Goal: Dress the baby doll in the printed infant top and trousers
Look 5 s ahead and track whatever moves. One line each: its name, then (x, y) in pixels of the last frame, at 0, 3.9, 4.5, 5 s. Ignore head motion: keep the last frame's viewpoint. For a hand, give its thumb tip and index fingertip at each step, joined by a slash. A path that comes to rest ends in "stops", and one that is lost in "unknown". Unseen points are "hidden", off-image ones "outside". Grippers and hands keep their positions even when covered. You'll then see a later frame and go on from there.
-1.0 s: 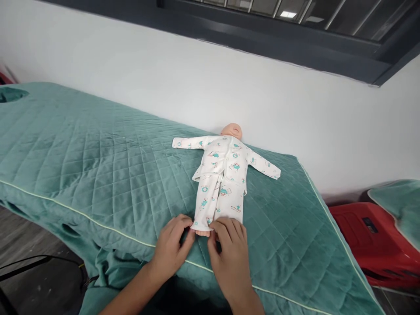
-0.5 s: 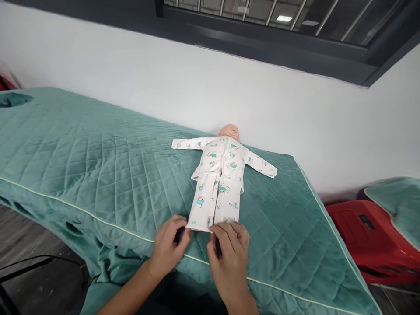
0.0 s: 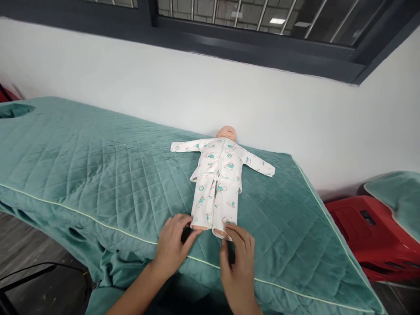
white cloth with green print: hidden hidden (338, 203) (313, 219)
right hand: (227, 241)/(222, 230) (181, 238)/(191, 202) (323, 202)/(343, 180) (268, 195)/(278, 180)

